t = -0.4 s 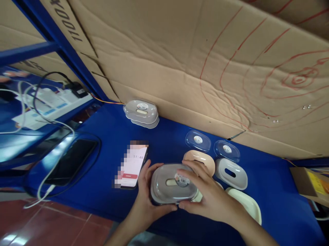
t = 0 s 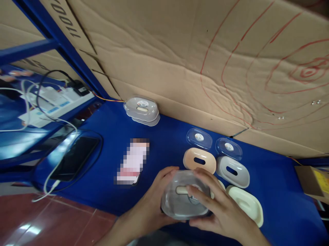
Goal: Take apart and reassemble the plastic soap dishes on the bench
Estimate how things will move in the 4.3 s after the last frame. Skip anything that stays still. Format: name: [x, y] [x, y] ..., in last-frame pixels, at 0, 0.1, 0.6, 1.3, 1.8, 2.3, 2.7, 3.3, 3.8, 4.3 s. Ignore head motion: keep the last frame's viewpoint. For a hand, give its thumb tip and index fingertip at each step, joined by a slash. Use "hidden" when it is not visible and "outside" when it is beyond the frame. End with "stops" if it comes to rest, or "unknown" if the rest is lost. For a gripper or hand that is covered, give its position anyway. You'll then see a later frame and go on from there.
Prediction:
gray slotted soap dish shell: [184, 196] [189, 198] [198, 198] [199, 202] [176, 147] [176, 142] stops
peach slotted soap dish shell: [199, 161] [199, 161] [199, 161] [199, 161] [199, 161] [199, 161] [199, 161] [206, 168] [196, 185] [194, 186]
clear lid with round sticker: [186, 194] [191, 196] [202, 199] [191, 191] [177, 144] [176, 140] stops
cream soap dish tray: [182, 191] [187, 191] [199, 192] [197, 195] hidden hidden hidden hidden hidden hidden
cream soap dish tray: [208, 194] [208, 194] [208, 194] [208, 194] [208, 194] [209, 193] [202, 194] [195, 195] [194, 185] [193, 184]
left hand: [182, 219]/[177, 171] [186, 220]/[183, 173] [195, 227]/[193, 188] [189, 175]/[196, 187] [170, 137]/[165, 138] [170, 140]/[161, 129] [195, 217]/[199, 200] [185, 209]/[186, 196] [180, 198]/[188, 172] [181, 199]/[191, 179]
right hand: [191, 219]/[186, 189] [194, 221]/[190, 191] [215, 204]/[210, 166] [210, 219]/[217, 176] [203, 183]/[201, 169] [205, 208]/[198, 202] [205, 179]/[200, 171] [208, 182]/[205, 173] [203, 202]/[192, 195] [202, 170]/[196, 158]

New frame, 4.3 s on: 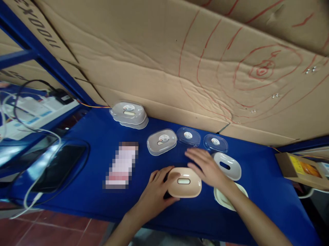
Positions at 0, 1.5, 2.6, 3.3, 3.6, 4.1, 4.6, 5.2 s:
peach slotted soap dish shell: [184, 182] [190, 177] [188, 180] [197, 186] [199, 188] [203, 188] [201, 186] [171, 169]
clear lid with round sticker: [189, 136] [191, 183] [189, 185] [203, 192] [206, 193] [210, 194] [210, 190] [172, 168]
cream soap dish tray: [184, 182] [191, 174] [190, 176] hidden hidden hidden hidden hidden
left hand: [173, 197]/[180, 176] [187, 197]/[176, 165] [176, 169]/[184, 169] [188, 187]/[193, 178] [193, 194]/[195, 179] [195, 195]/[199, 180] [212, 220]/[196, 177] [161, 176]/[155, 162]
right hand: [190, 166]/[184, 156] [201, 187]/[205, 160] [203, 181]/[202, 164] [211, 185]/[209, 166] [215, 194]/[211, 165] [216, 196]/[213, 166] [218, 188]/[214, 162] [192, 179]/[194, 162]

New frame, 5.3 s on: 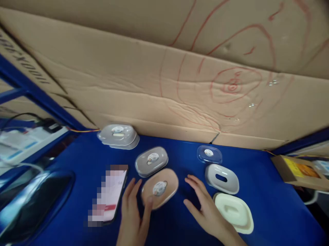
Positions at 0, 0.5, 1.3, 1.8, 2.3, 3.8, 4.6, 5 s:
peach slotted soap dish shell: [160, 189] [151, 169] stops
gray slotted soap dish shell: [222, 179] [222, 179] [209, 183] [187, 190] [189, 189] [180, 184] [182, 184] [184, 184]
clear lid with round sticker: [160, 187] [150, 167] stops
clear lid with round sticker: [209, 154] [209, 154] [209, 154] [209, 154] [209, 154] [188, 191] [187, 187] [187, 190]
cream soap dish tray: [234, 213] [232, 212] [186, 203] [186, 191] [176, 187] hidden hidden hidden
left hand: [151, 199]/[143, 182] [160, 189]/[167, 181] [177, 217]/[184, 188] [182, 207]/[184, 173] [182, 211]/[176, 169] [174, 196]/[180, 171] [168, 177]/[178, 171] [176, 200]/[176, 172]
right hand: [188, 201]/[186, 180] [223, 188]/[221, 185] [211, 195]/[210, 175] [190, 206]/[185, 183] [193, 187]/[196, 169] [192, 205]/[189, 186] [191, 203]/[191, 182] [196, 203]/[199, 169]

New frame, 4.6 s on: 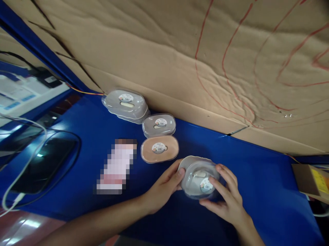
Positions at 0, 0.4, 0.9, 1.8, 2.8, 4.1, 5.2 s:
peach slotted soap dish shell: [159, 149] [159, 149] [159, 149] [186, 185] [183, 210] [205, 200] [205, 200]
gray slotted soap dish shell: [197, 176] [201, 179] [213, 150] [199, 135] stops
clear lid with round sticker: [159, 148] [159, 148] [159, 148] [186, 185] [194, 155] stops
clear lid with round sticker: [202, 181] [204, 187] [213, 147] [200, 132] stops
cream soap dish tray: hidden hidden hidden hidden [182, 206] [173, 209] [168, 217]
left hand: [183, 168]/[192, 161] [194, 199]/[194, 164] [189, 178]/[190, 171] [179, 203]/[199, 176] [173, 223]/[176, 212] [172, 153]/[176, 135] [165, 139]/[168, 119]
right hand: [203, 196]/[210, 180] [210, 200]/[219, 165] [224, 147]/[222, 141] [188, 216]/[195, 172] [194, 200]/[194, 171] [177, 220]/[184, 198] [180, 234]/[174, 236]

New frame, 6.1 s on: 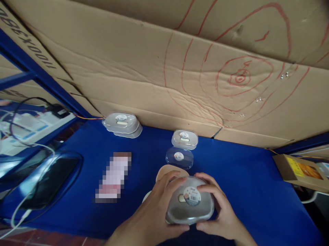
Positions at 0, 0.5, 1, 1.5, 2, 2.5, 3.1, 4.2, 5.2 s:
gray slotted soap dish shell: [189, 202] [187, 205] [199, 223] [204, 225] [203, 217] [201, 211] [213, 178] [213, 174] [213, 174]
peach slotted soap dish shell: [171, 173] [171, 173] [171, 173] [171, 173] [171, 173] [171, 173] [171, 173] [162, 178] [148, 186]
clear lid with round sticker: [191, 199] [213, 156] [211, 157] [211, 155] [211, 152] stops
cream soap dish tray: [182, 200] [186, 202] [197, 219] [201, 222] [201, 214] [200, 209] [209, 222] [211, 203] [211, 203]
cream soap dish tray: [148, 199] [148, 199] [148, 199] [148, 199] [148, 199] [148, 199] [148, 199] [154, 212] [150, 193]
left hand: [187, 231]/[186, 178] [180, 233]/[178, 182] outside/[199, 204] outside/[204, 209] outside/[201, 200] [204, 241]/[194, 189] outside/[212, 216] [149, 233]/[152, 193] [160, 186]/[157, 151]
right hand: [197, 227]/[196, 192] [214, 165]/[220, 154] [212, 166]/[217, 155] [212, 165]/[217, 153] [215, 179]/[212, 159] [209, 245]/[197, 201] [214, 190]/[212, 174] [179, 196]/[177, 181] [172, 199]/[169, 178]

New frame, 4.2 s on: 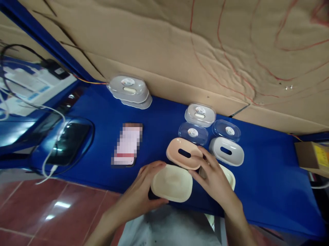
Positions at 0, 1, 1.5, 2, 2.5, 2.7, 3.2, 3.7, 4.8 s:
peach slotted soap dish shell: [185, 154] [178, 153] [176, 154] [173, 158] [176, 157] [173, 156] [177, 154] stops
clear lid with round sticker: [193, 134] [193, 134] [193, 134] [194, 138] [179, 150] [177, 148] [181, 146] [183, 145] [181, 148]
cream soap dish tray: [172, 183] [155, 185] [163, 172] [165, 175] hidden hidden hidden hidden hidden
left hand: [163, 195]/[165, 164] [177, 160]/[172, 125] [170, 143]/[171, 131] [166, 146]/[168, 137] [167, 139]/[171, 134] [166, 139]/[169, 133] [168, 138]/[172, 134] [166, 136]/[176, 134] [168, 139]/[174, 133]
right hand: [192, 170]/[191, 156] [184, 171]/[183, 152] [184, 168]/[179, 154] [197, 150]/[196, 140] [179, 170]/[176, 161] [182, 167]/[176, 160] [186, 163]/[185, 149] [190, 160]/[190, 148] [185, 167]/[179, 160]

